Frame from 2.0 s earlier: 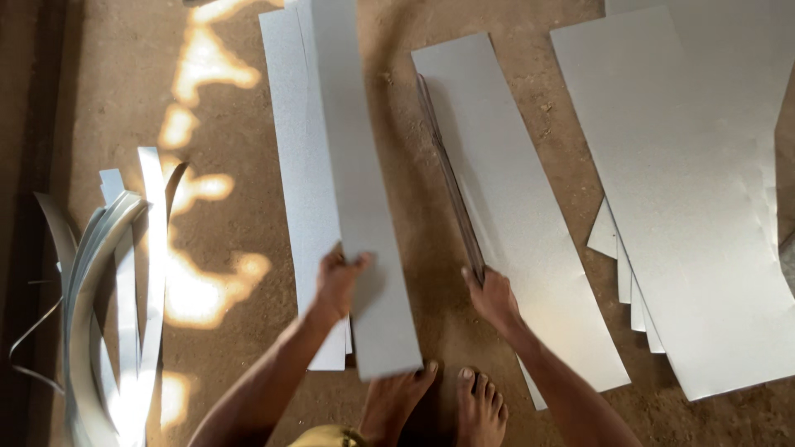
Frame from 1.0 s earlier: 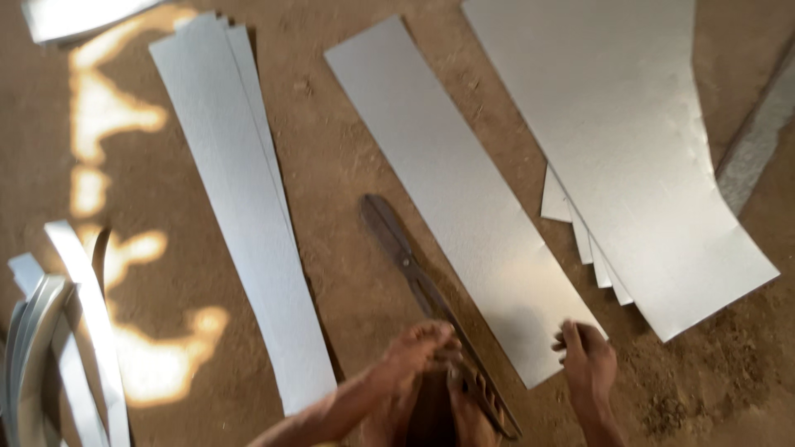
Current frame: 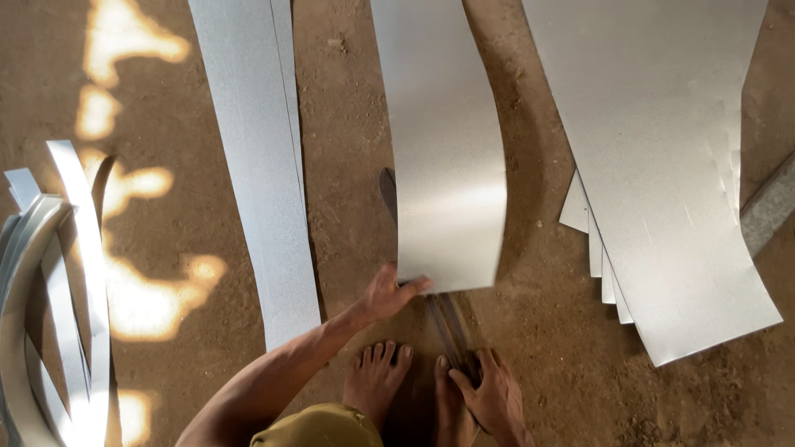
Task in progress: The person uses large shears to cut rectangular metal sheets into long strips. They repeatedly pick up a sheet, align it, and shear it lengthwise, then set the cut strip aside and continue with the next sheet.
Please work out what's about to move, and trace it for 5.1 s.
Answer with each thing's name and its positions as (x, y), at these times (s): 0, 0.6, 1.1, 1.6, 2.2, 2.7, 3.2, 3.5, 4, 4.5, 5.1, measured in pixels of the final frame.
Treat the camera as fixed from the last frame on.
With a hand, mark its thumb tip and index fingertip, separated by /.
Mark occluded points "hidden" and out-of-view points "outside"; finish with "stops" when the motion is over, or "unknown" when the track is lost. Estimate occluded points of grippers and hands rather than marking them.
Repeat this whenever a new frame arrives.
large metal shears: (441, 304) (443, 280) (489, 379) (483, 351) (481, 351) (478, 353) (480, 344) (476, 356) (467, 299) (468, 291) (462, 261)
long rectangular metal sheet: (441, 124) (424, 95) (422, 129) (432, 156) (433, 162) (431, 161) (437, 183) (436, 185) (436, 175) (438, 166) (446, 168)
left hand: (432, 280)/(429, 275) (431, 229)/(434, 224) (428, 247)/(419, 235) (439, 265)/(443, 268) (438, 269)/(442, 271) (435, 264)/(436, 266) (445, 304)/(448, 310) (434, 271)/(429, 273) (437, 278)/(437, 275) (434, 272)/(435, 272) (429, 240)/(426, 244)
right hand: (452, 371)/(478, 355) (493, 383)/(515, 374) (444, 370)/(452, 372) (445, 385)/(449, 369) (444, 389)/(448, 368) (443, 392)/(447, 368) (443, 385)/(449, 367) outside (495, 424)/(504, 400) (489, 418)/(491, 420) (481, 395)/(495, 410)

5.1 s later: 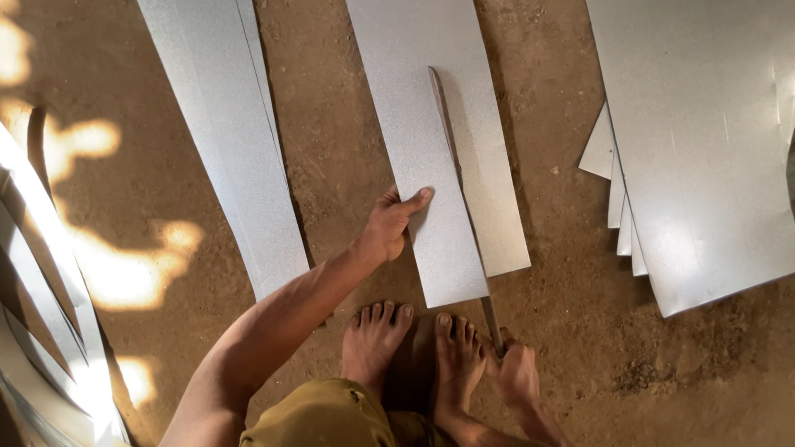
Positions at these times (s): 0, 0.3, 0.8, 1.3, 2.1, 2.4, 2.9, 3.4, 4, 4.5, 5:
large metal shears: (465, 205) (461, 180) (461, 184) (460, 159) (452, 129) (444, 101) (432, 60) outside outside (434, 114) (440, 218)
long rectangular metal sheet: (447, 99) (452, 112) (450, 101) (456, 99) (459, 93) (459, 85) (455, 77) (458, 72) (464, 65) (471, 106) (471, 106)
narrow metal strip: hidden hidden hidden hidden hidden hidden hidden (408, 134) (416, 140) (302, 91) (221, 92)
left hand: (428, 187)/(425, 191) (437, 220)/(436, 223) (439, 230)/(441, 228) (448, 254)/(446, 262) (450, 271)/(451, 281) (455, 268)/(442, 285) (456, 273)/(456, 280) (460, 284)/(456, 299) (467, 289)/(446, 312) (320, 208)/(323, 215) (279, 240)/(232, 221)
right hand: (481, 340)/(494, 351) (495, 326)/(499, 301) (480, 308)/(487, 299) (496, 296)/(483, 308) (488, 260)/(479, 278) (485, 232)/(460, 241) (467, 217)/(469, 224) (465, 170)/(458, 178) (447, 116)/(449, 125) (450, 214)/(468, 213) (493, 282)/(527, 252)

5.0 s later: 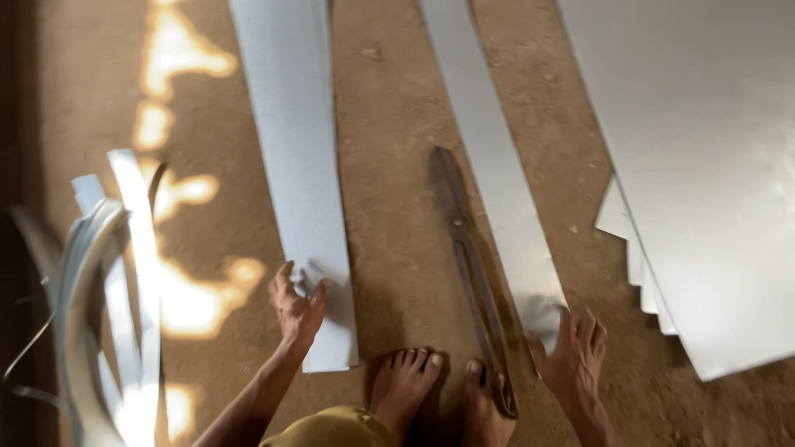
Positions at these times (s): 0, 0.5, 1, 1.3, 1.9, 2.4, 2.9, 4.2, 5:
large metal shears: (472, 267) (472, 267) (472, 267) (472, 267) (472, 267) (497, 312) (532, 382) (515, 337) (512, 341)
long rectangular metal sheet: (494, 168) (470, 176) (328, 153) (331, 168) stops
wide rectangular metal sheet: (689, 161) (689, 161) (694, 203) (647, 207) (540, 179) (466, 139) (480, 140) (485, 162) (485, 174)
left hand: (327, 283)/(290, 264) (439, 289)/(433, 287) (314, 283)/(288, 266) (431, 294)/(434, 275) (476, 295)/(470, 300) (444, 281)/(446, 274) (467, 234)/(459, 225) (465, 253)/(457, 250) (470, 295)/(472, 297)
right hand: (521, 336)/(554, 309) (487, 312)/(489, 306) (768, 366)/(763, 375) (600, 359)/(599, 372) (556, 344)/(543, 348) (502, 372)/(520, 364) (476, 387)/(481, 379) (481, 378)/(491, 384) (484, 408)/(495, 390)

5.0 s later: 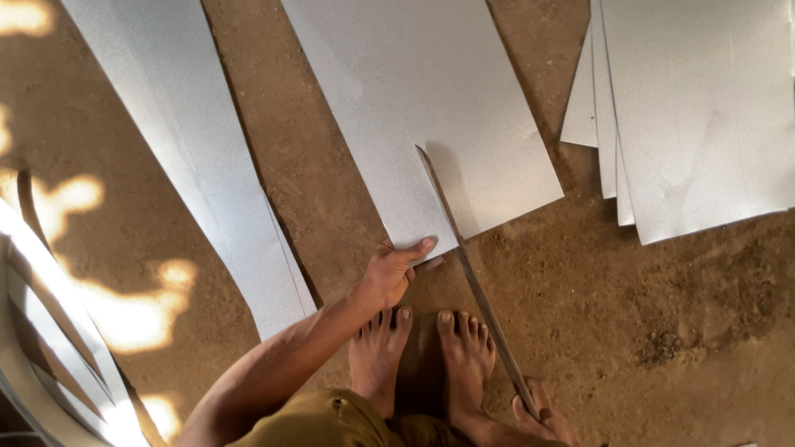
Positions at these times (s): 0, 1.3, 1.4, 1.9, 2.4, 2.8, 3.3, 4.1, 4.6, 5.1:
large metal shears: (475, 283) (458, 243) (464, 252) (460, 238) (449, 210) (416, 147) (425, 162) (415, 125) (451, 201) (456, 183)
wide rectangular metal sheet: (416, 93) (426, 128) (427, 127) (426, 118) (426, 122) (431, 116) (426, 105) (417, 79) (469, 144) (478, 153)
narrow metal strip: hidden hidden hidden hidden hidden hidden hidden hidden (404, 212) (427, 217)
left hand: (427, 240)/(429, 241) (421, 252)/(422, 259) (422, 259)/(425, 260) (425, 259)/(412, 277) (437, 276)/(438, 282) (437, 278)/(443, 292) (441, 271)/(441, 283) (425, 263)/(440, 273) (364, 287)/(378, 293) (433, 227)/(434, 225)
right hand: (463, 342)/(472, 323) (517, 373)/(521, 349) (507, 372)/(520, 353) (504, 365)/(511, 346) (497, 338)/(502, 338) (490, 305)/(485, 258) (484, 276)/(473, 287) (450, 237)/(454, 238) (492, 304)/(503, 323) (504, 301)/(512, 289)

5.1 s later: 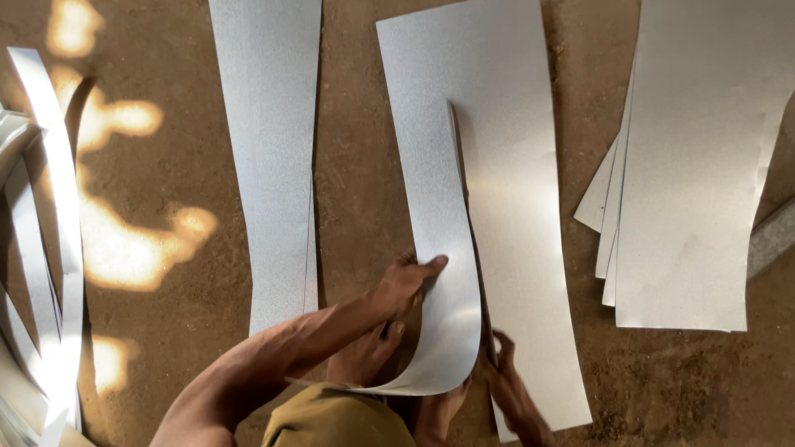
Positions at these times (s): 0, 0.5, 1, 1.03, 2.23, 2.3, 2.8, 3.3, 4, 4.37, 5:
large metal shears: (471, 230) (467, 228) (462, 191) (463, 193) (435, 228) (437, 235) (437, 235) (437, 235) (459, 258) (486, 366) (473, 316)
wide rectangular metal sheet: (494, 211) (491, 220) (498, 226) (498, 226) (515, 246) (515, 246) (508, 238) (468, 130) (458, 71) (457, 101) (460, 132)
narrow metal strip: (447, 248) (440, 255) (443, 257) (443, 257) (264, 126) (266, 132) (273, 127) stops
left hand: (444, 260)/(441, 260) (439, 269)/(438, 264) (443, 281)/(445, 276) (442, 281)/(444, 276) (271, 119)/(251, 121) (270, 122)/(247, 123) (308, 145)/(255, 102) (410, 258)/(443, 270) (444, 189)/(449, 180) (445, 199)/(433, 192) (443, 226)/(442, 221)
right hand: (482, 348)/(489, 341) (475, 345)/(474, 364) (468, 309)/(471, 308) (469, 310)/(471, 311) (446, 346)/(463, 339) (467, 341)/(471, 338) (536, 355)/(574, 349) (553, 243)/(544, 238) (468, 366)/(492, 355) (428, 366)/(432, 348) (418, 370)/(426, 353)

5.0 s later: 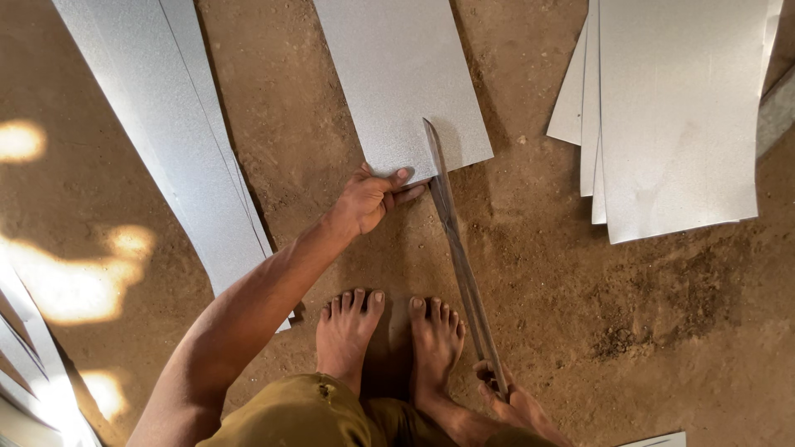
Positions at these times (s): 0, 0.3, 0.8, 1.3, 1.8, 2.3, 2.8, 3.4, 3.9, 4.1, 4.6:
large metal shears: (461, 258) (458, 256) (455, 265) (457, 270) (457, 265) (460, 258) (455, 250) (446, 208) (436, 169) (428, 152) (423, 125)
wide rectangular metal sheet: (397, 56) (399, 58) (390, 45) (397, 83) (401, 88) (404, 110) (413, 134) (415, 122) (416, 108) (413, 99) (406, 93)
left hand: (404, 173)/(402, 167) (402, 174)/(397, 165) (399, 165)/(393, 160) (414, 226)/(417, 225) (423, 248)/(421, 250) (409, 195)/(408, 200) (422, 254)/(418, 261) (402, 291)/(427, 269) (427, 260)/(428, 273) (428, 269)/(427, 277) (428, 259)/(431, 268)
right hand: (418, 322)/(421, 304) (437, 335)/(447, 316) (473, 381)/(484, 391) (475, 380)/(480, 381) (478, 375)/(482, 380) (488, 371)/(496, 381) (483, 371)/(486, 371) (479, 339)/(481, 324) (482, 302)/(473, 291) (474, 298)/(470, 270) (469, 272)/(450, 255)

